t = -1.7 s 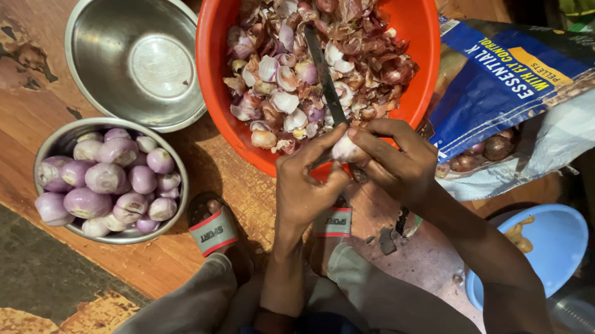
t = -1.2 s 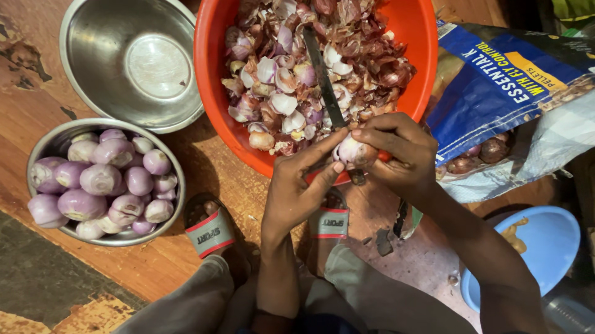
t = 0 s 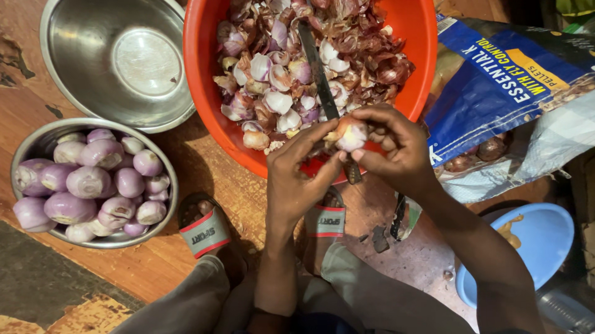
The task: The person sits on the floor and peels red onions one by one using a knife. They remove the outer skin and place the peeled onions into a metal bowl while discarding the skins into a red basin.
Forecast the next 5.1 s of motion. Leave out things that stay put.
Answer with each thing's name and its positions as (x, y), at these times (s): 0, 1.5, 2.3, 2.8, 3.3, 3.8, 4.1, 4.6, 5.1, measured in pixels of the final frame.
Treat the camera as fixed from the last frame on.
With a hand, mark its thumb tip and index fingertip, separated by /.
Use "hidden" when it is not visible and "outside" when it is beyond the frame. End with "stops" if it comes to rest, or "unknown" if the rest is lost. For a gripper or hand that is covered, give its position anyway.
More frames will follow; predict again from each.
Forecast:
pale purple small onion: (351, 135) (356, 131) (358, 143) (355, 144) (355, 148) (358, 155) (368, 152) (364, 152) (373, 151)
left hand: (341, 156)/(333, 119) (316, 141)/(313, 111) (341, 156)/(338, 124) (341, 162)/(339, 121) (346, 169)/(344, 125) (332, 164)/(344, 135) (341, 151)/(341, 133) (352, 171)/(350, 133) (348, 166)/(346, 140)
right hand: (358, 152)/(357, 115) (376, 134)/(353, 109) (360, 162)/(360, 125) (344, 164)/(372, 127) (346, 173)/(368, 133) (350, 179)/(366, 139) (371, 177)/(371, 132) (359, 173)/(362, 133) (377, 168)/(370, 132)

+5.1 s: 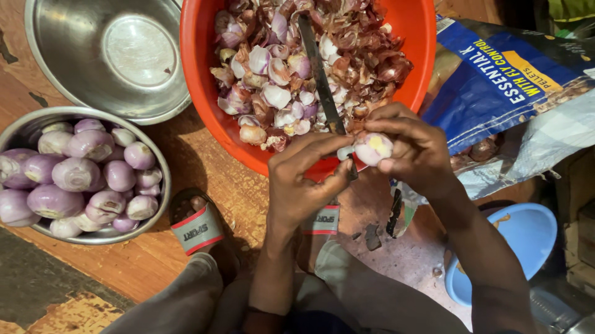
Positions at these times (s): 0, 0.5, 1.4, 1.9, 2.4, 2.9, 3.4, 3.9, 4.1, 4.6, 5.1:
pale purple small onion: (374, 148) (375, 135) (365, 154) (365, 142) (364, 145) (366, 142) (339, 136) (121, 171) (37, 145) (34, 157) (34, 157)
left hand: (348, 163)/(347, 137) (361, 162)/(345, 117) (350, 169)/(348, 144) (344, 153)/(340, 138) (346, 163)/(339, 160) (327, 145)/(319, 151) (313, 135)/(298, 122) (207, 209)/(211, 205) (193, 225)/(189, 215) (201, 204)/(199, 194) (246, 180)/(252, 170)
right hand: (377, 166)/(370, 130) (399, 131)/(377, 111) (366, 172)/(362, 137) (384, 153)/(366, 119) (360, 162)/(361, 128) (369, 163)/(360, 127) (345, 152)/(334, 115) (115, 197)/(72, 185) (42, 171)/outside (183, 145)/(152, 133) (396, 152)/(385, 137)

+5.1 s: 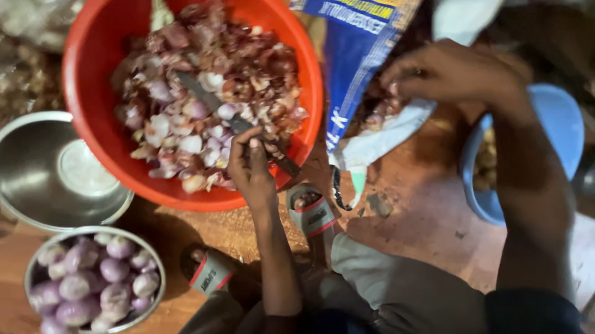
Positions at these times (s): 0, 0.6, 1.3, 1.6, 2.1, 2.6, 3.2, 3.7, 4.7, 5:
dark red onion: hidden hidden (337, 118) (337, 112) (313, 123) (305, 137) (312, 113) (294, 140) (331, 100) (332, 111)
left hand: (255, 138)/(259, 129) (328, 109)/(332, 103) (314, 119)/(314, 103) (285, 119)/(284, 103) (310, 127)/(307, 114) (283, 123)/(291, 129) (307, 117)/(299, 87) (262, 122)/(292, 127) (342, 122)/(313, 75) (334, 126)/(319, 77)
right hand: (402, 92)/(390, 84) (450, 132)/(465, 121) (336, 140)/(333, 91) (330, 136)/(332, 86) (316, 145)/(308, 104) (310, 160)/(301, 100) (319, 136)/(314, 99) (299, 155)/(291, 126) (347, 87)/(329, 81) (341, 92)/(332, 98)

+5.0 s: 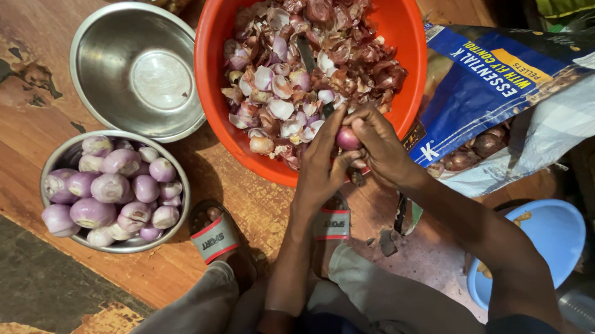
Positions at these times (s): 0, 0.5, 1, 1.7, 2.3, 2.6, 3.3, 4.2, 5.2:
dark red onion: (350, 138) (320, 139) (330, 141) (340, 149) (349, 134) (348, 145) (342, 141) (278, 157) (293, 156)
left hand: (351, 152)/(340, 107) (329, 151)/(314, 118) (340, 153)/(317, 128) (320, 136)/(323, 138) (333, 150)/(321, 123) (323, 142)/(328, 139) (294, 143)/(303, 122) (261, 144)/(283, 138) (275, 145)/(300, 141)
right hand: (359, 120)/(350, 125) (354, 118)/(350, 117) (329, 163)/(334, 121) (335, 167)/(344, 132) (353, 154)/(347, 115) (352, 168)/(345, 126) (342, 165)/(345, 123) (351, 153)/(358, 113) (354, 156)/(342, 144)

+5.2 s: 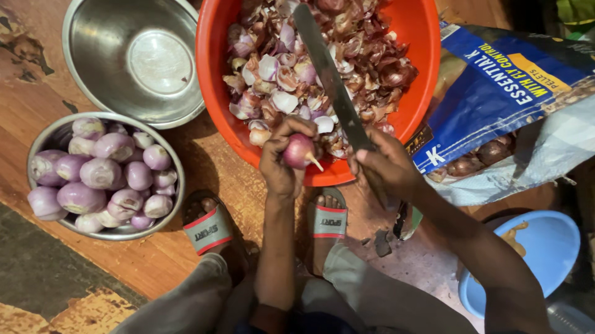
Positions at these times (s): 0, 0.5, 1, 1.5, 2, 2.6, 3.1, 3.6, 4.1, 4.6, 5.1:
dark red onion: (298, 151) (313, 161) (321, 165) (317, 167) (339, 179) (342, 182) (357, 173) (353, 179) (354, 182) (308, 148) (329, 140)
long dark-bladed knife: (342, 105) (328, 136) (338, 150) (339, 157) (361, 146) (347, 159) (367, 146) (353, 156) (346, 157) (378, 105) (361, 127)
left hand: (281, 139)/(306, 136) (295, 141)/(320, 137) (302, 138)/(329, 153) (297, 140)/(327, 154) (318, 147)/(349, 165) (315, 148)/(349, 158) (316, 149)/(372, 149) (320, 142)/(359, 152) (325, 145)/(353, 161) (278, 126)/(316, 131) (308, 144)/(327, 124)
right hand: (360, 155)/(348, 142) (345, 194)/(355, 170) (348, 206)/(360, 161) (349, 216)/(359, 169) (356, 209)/(373, 164) (356, 215)/(362, 166) (369, 197)/(379, 148) (362, 206)/(365, 159) (359, 204)/(356, 158) (376, 162)/(387, 128) (358, 176)/(385, 133)

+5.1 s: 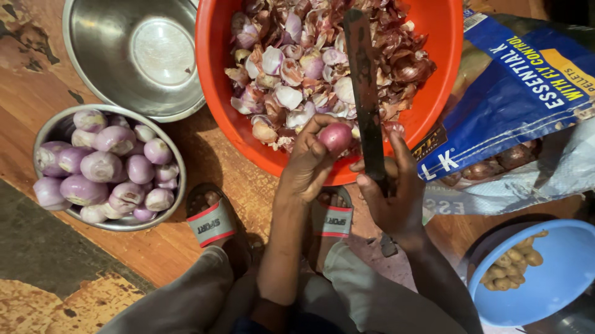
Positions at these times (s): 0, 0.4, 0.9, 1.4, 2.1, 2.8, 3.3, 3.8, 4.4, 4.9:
dark red onion: (335, 138) (340, 147) (354, 156) (357, 163) (361, 171) (357, 174) (354, 170) (352, 178) (358, 161) (359, 160)
long dark-bladed knife: (370, 125) (361, 132) (382, 134) (383, 146) (376, 142) (354, 153) (358, 155) (345, 167) (376, 149) (368, 149)
left hand: (311, 142)/(335, 119) (333, 164)/(346, 125) (341, 174)/(356, 135) (350, 190)/(361, 146) (362, 193)/(369, 152) (363, 194)/(364, 157) (374, 193)/(358, 160) (374, 194)/(351, 165) (361, 171)/(374, 143) (369, 171)/(373, 141)
right hand: (364, 177)/(397, 133) (368, 185)/(380, 137) (372, 198)/(400, 153) (374, 203)/(400, 154) (373, 200)/(393, 151) (368, 202)/(373, 157) (369, 197)/(374, 154) (359, 202)/(359, 160) (379, 190)/(389, 142) (372, 195)/(383, 147)

